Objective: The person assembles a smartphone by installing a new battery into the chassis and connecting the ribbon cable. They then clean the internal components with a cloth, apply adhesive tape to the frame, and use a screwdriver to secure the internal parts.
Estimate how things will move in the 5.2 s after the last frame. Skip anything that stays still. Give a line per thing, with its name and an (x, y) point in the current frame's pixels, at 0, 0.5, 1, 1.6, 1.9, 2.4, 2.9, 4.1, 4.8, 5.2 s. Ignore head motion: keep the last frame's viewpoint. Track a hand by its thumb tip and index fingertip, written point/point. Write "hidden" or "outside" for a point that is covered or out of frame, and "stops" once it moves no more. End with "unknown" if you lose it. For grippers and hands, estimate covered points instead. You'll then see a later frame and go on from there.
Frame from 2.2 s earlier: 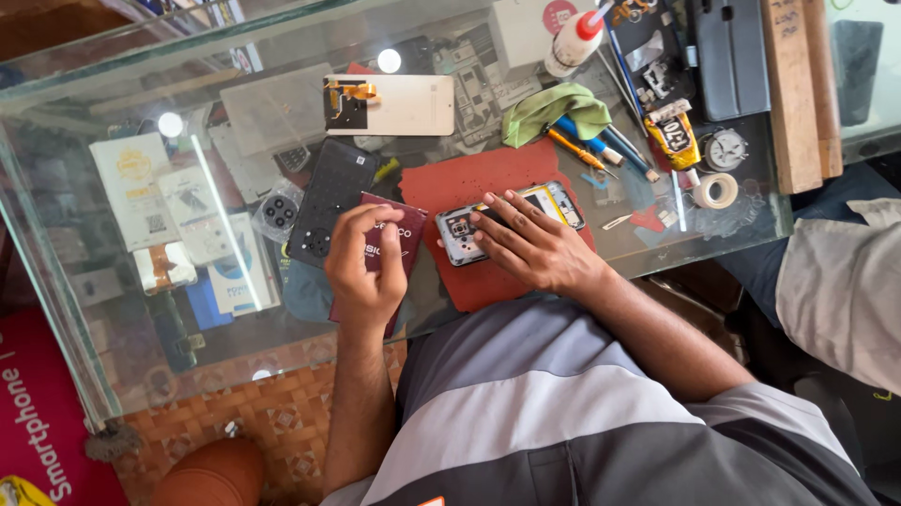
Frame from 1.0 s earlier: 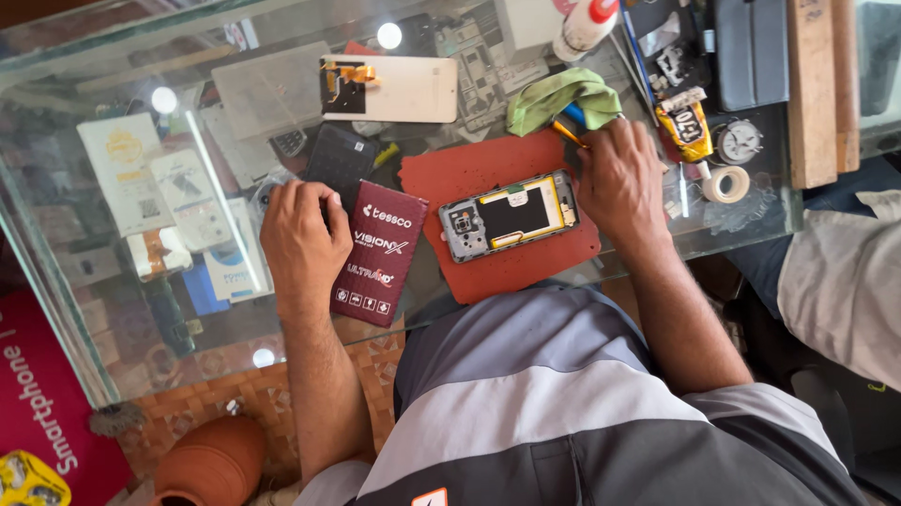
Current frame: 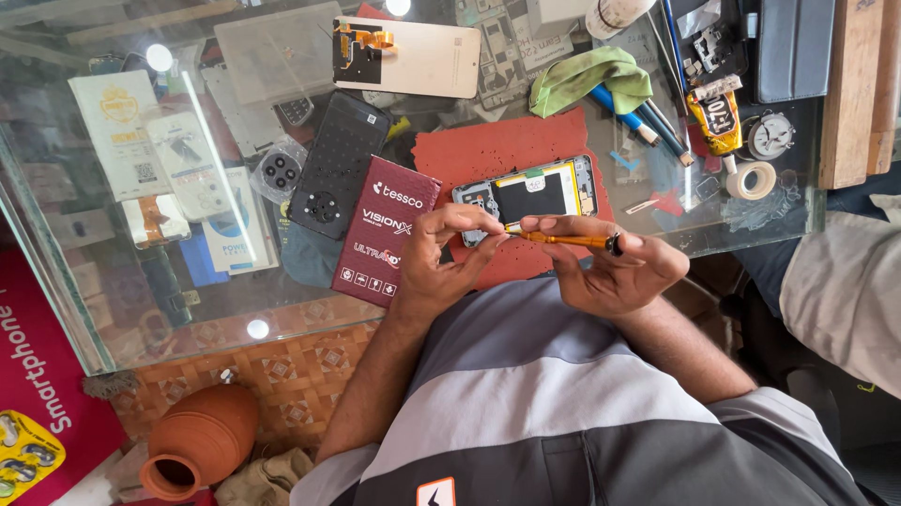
orange precision screwdriver: (566, 239) (552, 248) (538, 244) (504, 223) (502, 214) (498, 208) (495, 211) (517, 187) (513, 221) (495, 190)
left hand: (499, 238)/(466, 216) (498, 235)/(465, 216) (497, 231)/(464, 216) (493, 220)/(472, 194) (480, 219)/(478, 189) (413, 197)/(412, 178) (353, 162)/(345, 159) (460, 209)/(441, 190) (485, 218)/(460, 202) (475, 198)/(465, 165)
right hand: (552, 243)/(613, 242) (544, 250)/(604, 251) (534, 243)/(588, 243) (515, 222)/(528, 216) (515, 213)/(529, 210) (498, 219)/(509, 205) (494, 216)/(519, 205) (511, 203)/(553, 184) (505, 223)/(555, 219) (502, 189)/(522, 189)

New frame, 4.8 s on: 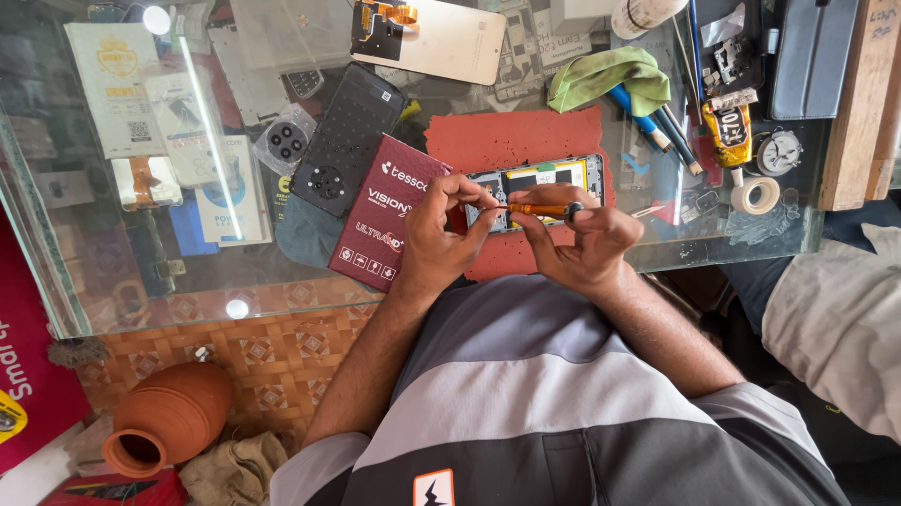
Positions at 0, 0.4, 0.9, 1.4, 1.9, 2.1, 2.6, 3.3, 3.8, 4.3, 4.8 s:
orange precision screwdriver: (542, 209) (524, 177) (522, 173) (517, 167) (519, 171) (522, 167) (525, 164) (522, 158) (530, 195) (506, 206) (502, 206)
left hand: (498, 209)/(476, 190) (489, 189)/(484, 153) (484, 193)/(483, 150) (407, 181)/(387, 155) (358, 174)/(353, 171) (362, 174)/(357, 172) (415, 188)/(404, 185) (464, 196)/(447, 179) (478, 204)/(456, 185) (471, 205)/(447, 185) (467, 205)/(442, 187)
right hand: (521, 215)/(577, 214) (519, 181)/(544, 181) (512, 179)/(540, 174) (502, 186)/(535, 166) (506, 186)/(539, 162) (500, 174)/(536, 157) (507, 172)/(548, 147) (516, 169)/(544, 152) (514, 204)/(572, 195) (489, 212)/(531, 208) (485, 212)/(522, 208)

